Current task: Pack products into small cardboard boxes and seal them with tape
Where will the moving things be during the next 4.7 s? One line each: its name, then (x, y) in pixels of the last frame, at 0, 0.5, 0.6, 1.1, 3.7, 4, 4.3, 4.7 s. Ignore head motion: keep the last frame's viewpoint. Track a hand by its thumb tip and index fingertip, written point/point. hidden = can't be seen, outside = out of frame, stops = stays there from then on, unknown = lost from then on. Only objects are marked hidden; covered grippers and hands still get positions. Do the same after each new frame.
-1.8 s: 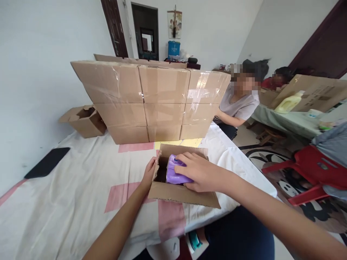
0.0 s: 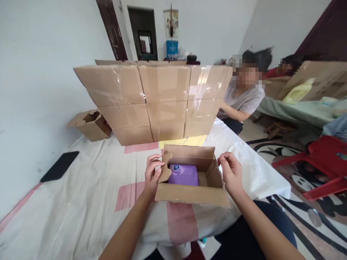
purple bottle: (183, 176) (190, 176) (192, 179) hidden hidden hidden hidden hidden
small cardboard box with taped flaps: (191, 178) (193, 185) (193, 184) (191, 174) (187, 177) (195, 177) (186, 172) (180, 165)
left hand: (160, 167)/(164, 165) (163, 168)/(155, 153) (162, 169)/(167, 165) (165, 174)/(169, 167) unknown
right hand: (226, 157)/(224, 163) (214, 163)/(216, 148) (221, 173)/(218, 152) (212, 175)/(212, 155) (239, 160)/(233, 157) (228, 167)/(227, 169) (223, 169)/(223, 167) (225, 172)/(225, 176)

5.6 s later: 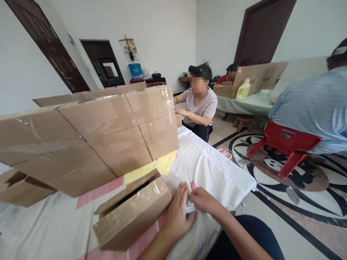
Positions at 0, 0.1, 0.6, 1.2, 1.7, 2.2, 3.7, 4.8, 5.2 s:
left hand: (190, 210)/(188, 187) (189, 211)/(187, 188) (188, 211)/(187, 188) (187, 208)/(189, 194) (186, 204)/(186, 193) (187, 205)/(183, 190) (185, 208)/(188, 210) (188, 221)/(191, 223) (190, 229)/(184, 220)
right hand: (190, 199)/(194, 203) (190, 199)/(194, 203) (191, 195)/(193, 201) (189, 194)/(194, 201) (188, 194)/(192, 200) (190, 197)/(190, 200) (183, 181)/(179, 184) stops

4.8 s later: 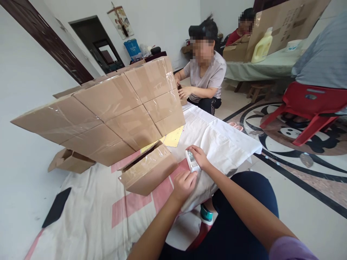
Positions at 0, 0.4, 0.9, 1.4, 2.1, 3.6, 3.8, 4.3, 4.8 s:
small cardboard box with taped flaps: (148, 169) (148, 169) (148, 169) (148, 169) (148, 169) (148, 169) (148, 169) (150, 162) (153, 162)
strip of clear tape: hidden hidden hidden hidden hidden (176, 178) (172, 162) (155, 150) (155, 151)
left hand: (194, 174)/(197, 176) (196, 180)/(191, 174) (197, 173)/(197, 171) (195, 165)/(200, 171) (199, 167)/(200, 172) (179, 179)/(181, 181) (148, 173)/(147, 168) (156, 170)/(150, 160) (155, 169)/(150, 160)
right hand: (190, 148)/(186, 151) (189, 148)/(186, 151) (189, 148)/(187, 151) (189, 148)/(186, 151) (189, 148)/(187, 151) (179, 172)/(179, 177) (174, 161)/(174, 164) (153, 148)/(159, 151) (156, 148)/(160, 151)

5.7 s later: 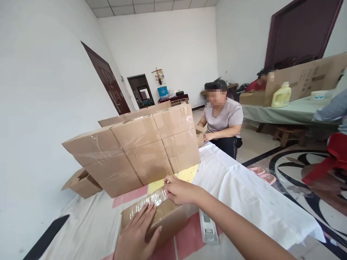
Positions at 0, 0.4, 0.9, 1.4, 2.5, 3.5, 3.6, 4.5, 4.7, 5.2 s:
small cardboard box with taped flaps: (157, 213) (155, 216) (155, 218) (152, 219) (145, 227) (213, 155) stops
small cardboard box with notched flaps: (84, 183) (84, 183) (84, 183) (84, 183) (84, 183) (84, 183) (84, 183) (78, 178) (70, 181) (61, 232)
red snack packet: hidden hidden hidden hidden hidden hidden hidden (96, 173) (87, 175) (83, 241)
left hand: (157, 226)/(157, 208) (157, 225)/(157, 207) (157, 225)/(156, 208) (170, 214)/(168, 193) (159, 236)/(161, 215) unknown
right hand: (168, 196)/(168, 199) (169, 197)/(170, 197) (169, 199)/(165, 194) (170, 194)/(162, 182) (174, 251)/(169, 192) (213, 171)/(223, 166) (204, 175)/(212, 176) (97, 180)/(98, 176) (87, 180)/(86, 180) outside

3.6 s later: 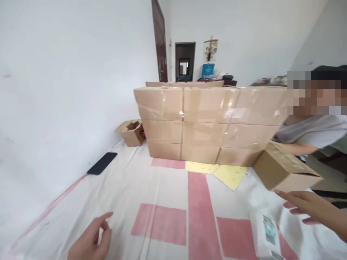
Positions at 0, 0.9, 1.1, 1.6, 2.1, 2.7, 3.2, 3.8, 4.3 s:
small cardboard box with notched flaps: (132, 133) (129, 128) (124, 128) (124, 169) (210, 187) (203, 188) (212, 198) (211, 197) (219, 204)
red snack packet: hidden (141, 130) (136, 128) (142, 187) (226, 216) (223, 234) (275, 193) (199, 199) (215, 201)
left hand: (102, 216)/(105, 209) (136, 139)/(121, 138) (130, 136)/(115, 136) (109, 201)/(98, 181) (193, 212)/(183, 179) (188, 214)/(181, 186) (189, 222)/(184, 186) (189, 228)/(184, 187) (192, 233)/(182, 184)
right hand: (270, 187)/(277, 192) (141, 136)/(142, 133) (135, 133)/(135, 132) (119, 213)/(113, 212) (209, 229)/(201, 216) (225, 245)/(219, 228) (273, 220)/(251, 196) (209, 208)/(205, 207) (265, 206)/(250, 194)

